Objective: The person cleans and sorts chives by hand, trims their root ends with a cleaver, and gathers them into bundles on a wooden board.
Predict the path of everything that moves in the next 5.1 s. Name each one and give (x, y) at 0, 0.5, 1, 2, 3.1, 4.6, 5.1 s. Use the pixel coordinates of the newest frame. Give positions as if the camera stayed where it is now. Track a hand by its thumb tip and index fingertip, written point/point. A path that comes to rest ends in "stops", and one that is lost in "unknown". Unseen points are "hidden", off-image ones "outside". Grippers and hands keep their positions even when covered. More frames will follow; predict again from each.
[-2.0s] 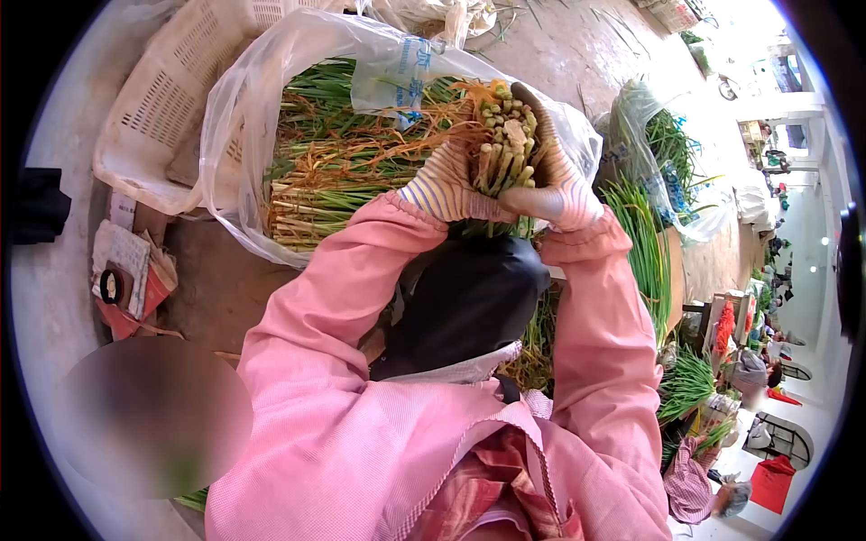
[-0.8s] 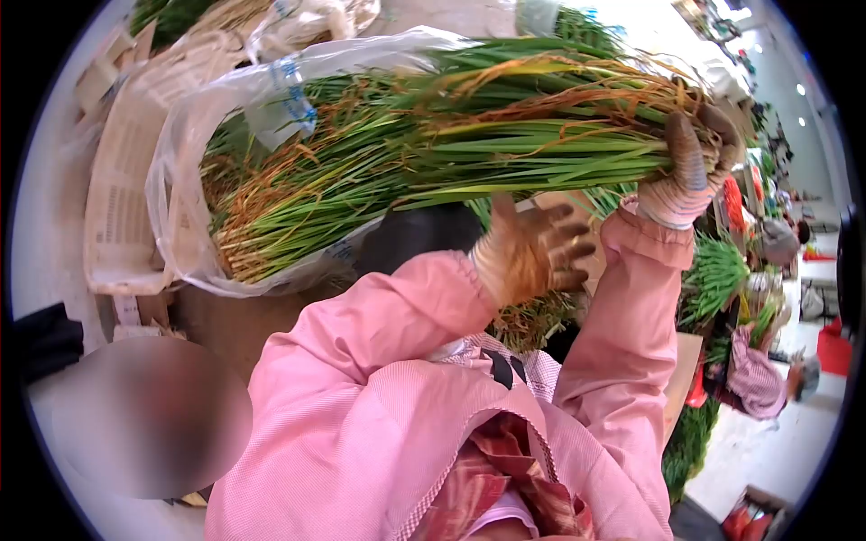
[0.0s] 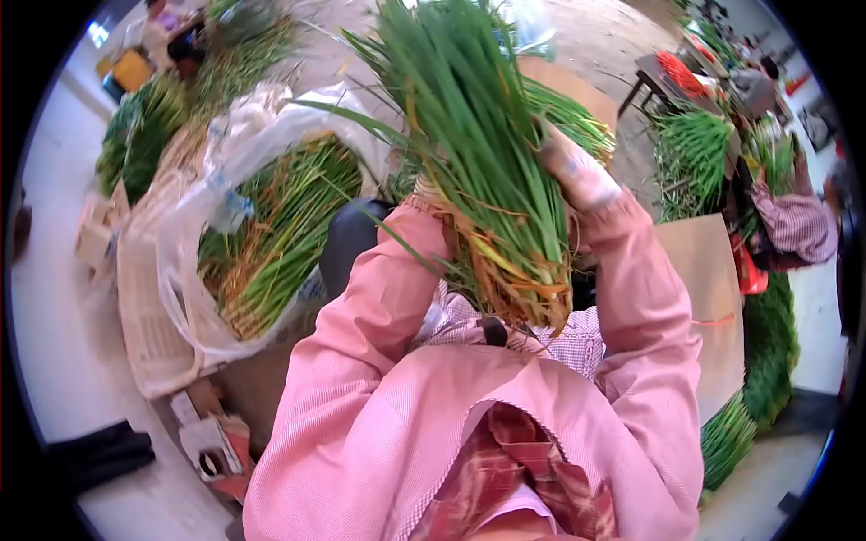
large bunch of chives: (480, 156) (661, 115) (677, 146) (628, 146) (548, 132) (461, 70) (582, 120)
left hand: (457, 140)/(474, 102) (605, 155)/(632, 103) (658, 117)/(661, 100) (630, 86)/(624, 72) outside/(498, 3) outside (507, 51)/(512, 47)
right hand: (540, 148)/(515, 104) (623, 133)/(620, 90) (659, 69)/(654, 47) (681, 151)/(695, 111) (534, 232)/(530, 220) (526, 313)/(513, 317) (506, 299)/(511, 284)

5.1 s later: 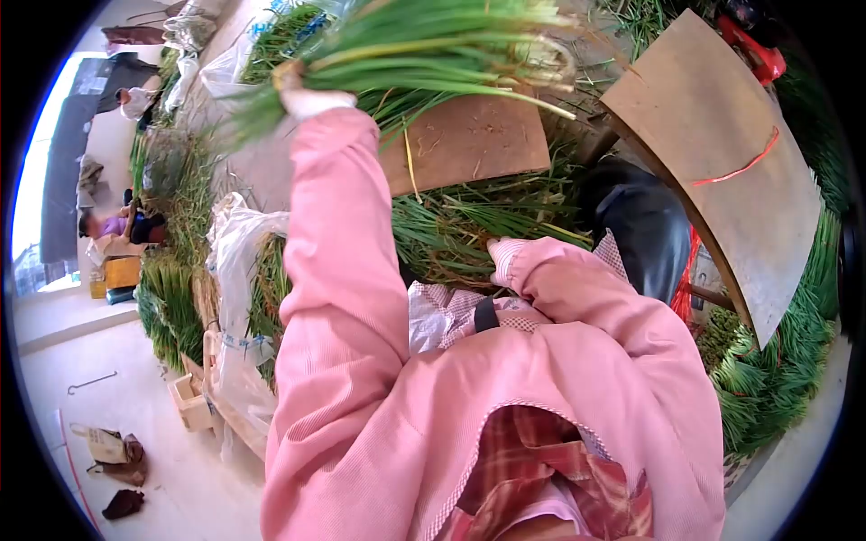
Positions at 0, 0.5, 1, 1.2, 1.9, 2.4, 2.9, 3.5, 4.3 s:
large bunch of chives: (413, 51) (412, 88) (346, 138) (355, 166) (376, 186) stops
small bunch of chives: hidden hidden hidden hidden (471, 227) (424, 213) (410, 283) (455, 285) (438, 250)
left hand: (286, 71)/(291, 59) (346, 104)/(345, 98) (307, 121)/(320, 117) (342, 185)/(335, 182) (459, 293)/(459, 268) (433, 232)/(427, 211) (400, 293)/(425, 260) (423, 303)/(440, 293) (446, 283)/(446, 255)
right hand: (496, 277)/(498, 253) (503, 165)/(490, 110) (446, 113)/(420, 60) (458, 135)/(437, 99) (503, 236)/(496, 219) (464, 267)/(449, 236) (428, 264)/(412, 230) (510, 172)/(507, 166) (468, 209)/(460, 197)

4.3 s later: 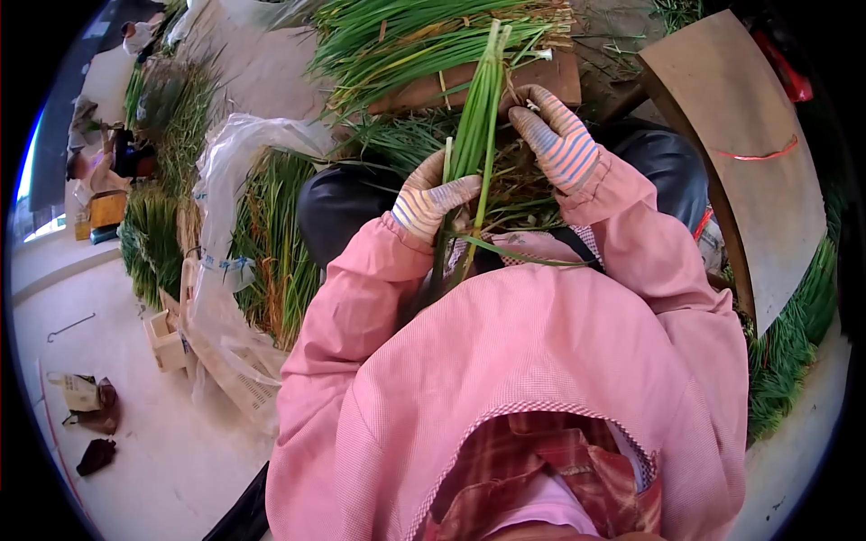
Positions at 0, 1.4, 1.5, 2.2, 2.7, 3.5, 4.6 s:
small bunch of chives: (470, 149) (434, 215) (397, 227) (432, 218) (409, 230) outside (433, 181)
left hand: (476, 183)/(476, 158) (447, 201)/(442, 193) (409, 213)/(415, 210) (447, 209)/(445, 183) (419, 194)/(425, 181) (284, 153)/(278, 124) (498, 221)/(509, 172)
right hand: (513, 107)/(502, 97) (490, 155)/(492, 145) (524, 154)/(530, 146) (459, 181)/(454, 177) (576, 170)/(563, 137) (691, 71)/(658, 74) (505, 220)/(505, 226)

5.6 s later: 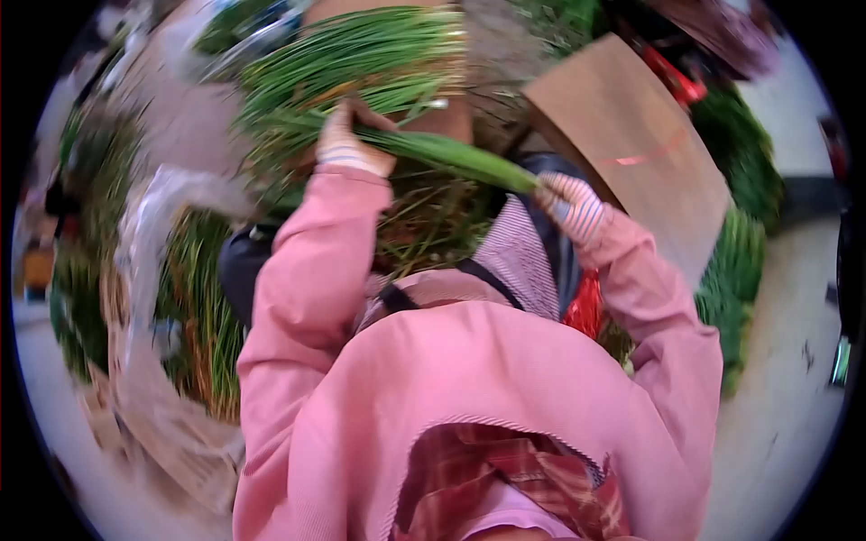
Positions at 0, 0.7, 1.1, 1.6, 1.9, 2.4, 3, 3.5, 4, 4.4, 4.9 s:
small bunch of chives: (440, 153) (671, 143) (561, 150) stops
large bunch of chives with dry leaves: hidden hidden hidden (224, 346) (224, 346) (240, 360) (209, 364) (216, 347) (210, 358) (219, 365) (207, 369)
left hand: (349, 94)/(355, 103) (170, 235)/(169, 224) (260, 306)/(255, 298) (269, 364)/(252, 359) (265, 395)/(252, 385) (266, 399)/(265, 398) (214, 400)/(203, 400) (265, 420)/(249, 429) (212, 373)/(220, 397) (226, 382)/(238, 388) (217, 378)/(213, 400)
right hand: (538, 186)/(532, 193) (683, 209)/(697, 195) (528, 107)/(525, 98) (220, 298)/(210, 292) (227, 355)/(197, 346) (247, 360)/(207, 361) (228, 358)/(188, 352) (225, 350)/(196, 337) (216, 356)/(202, 339) (212, 400)/(175, 396) (201, 387)/(176, 385)

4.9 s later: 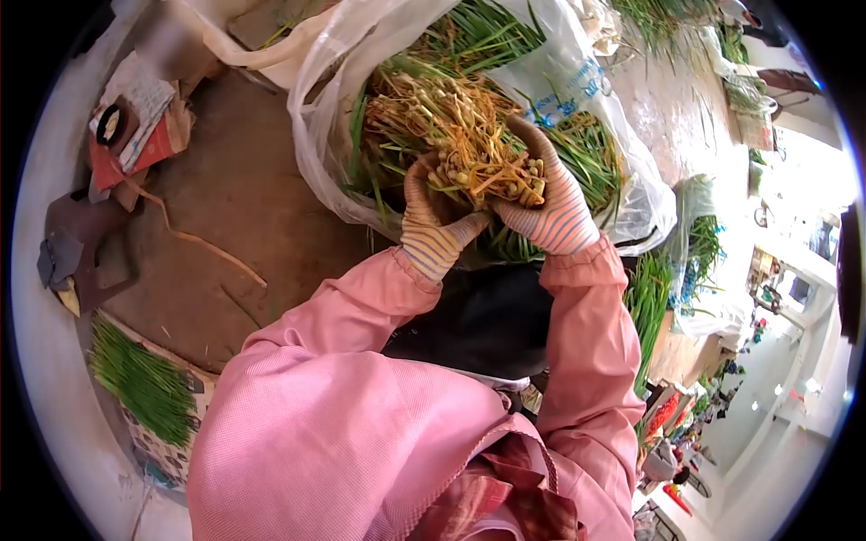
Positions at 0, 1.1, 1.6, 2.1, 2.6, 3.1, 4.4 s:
large bunch of chives with dry leaves: (487, 169) (555, 200) (560, 215) (566, 209) (710, 217) (782, 314) (658, 485)
left hand: (487, 221)/(434, 151) (524, 289)/(533, 244) (581, 216)/(587, 207) (543, 147)/(546, 136) (509, 164)/(521, 147) (714, 394)/(712, 378) (607, 513)/(634, 502)
right hand: (500, 204)/(518, 123) (592, 218)/(608, 196) (575, 251)/(606, 201) (607, 219)/(623, 202) (835, 309)/(840, 291) (796, 424)/(796, 425) (646, 518)/(672, 503)

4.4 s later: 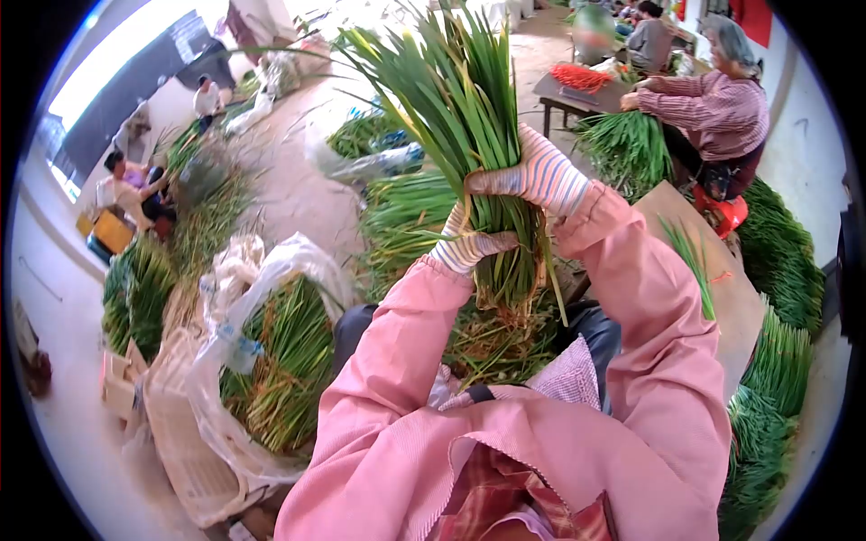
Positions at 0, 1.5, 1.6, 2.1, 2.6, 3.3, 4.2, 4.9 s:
large bunch of chives with dry leaves: (480, 156) (451, 259) (406, 287) (379, 308) (393, 293) (414, 284) (431, 316) (463, 332)
left hand: (523, 241)/(517, 182) (453, 264)/(469, 251) (424, 283)/(436, 268) (385, 312)/(388, 298) (414, 323)/(406, 303) (435, 283)/(432, 264) (375, 283)/(391, 276) (443, 321)/(449, 331)
right hand: (475, 185)/(469, 125) (464, 315)/(460, 237) (441, 328)/(431, 256) (410, 343)/(403, 294) (399, 323)/(400, 270) (435, 264)/(425, 241) (520, 296)/(514, 281) (543, 289)/(542, 280)

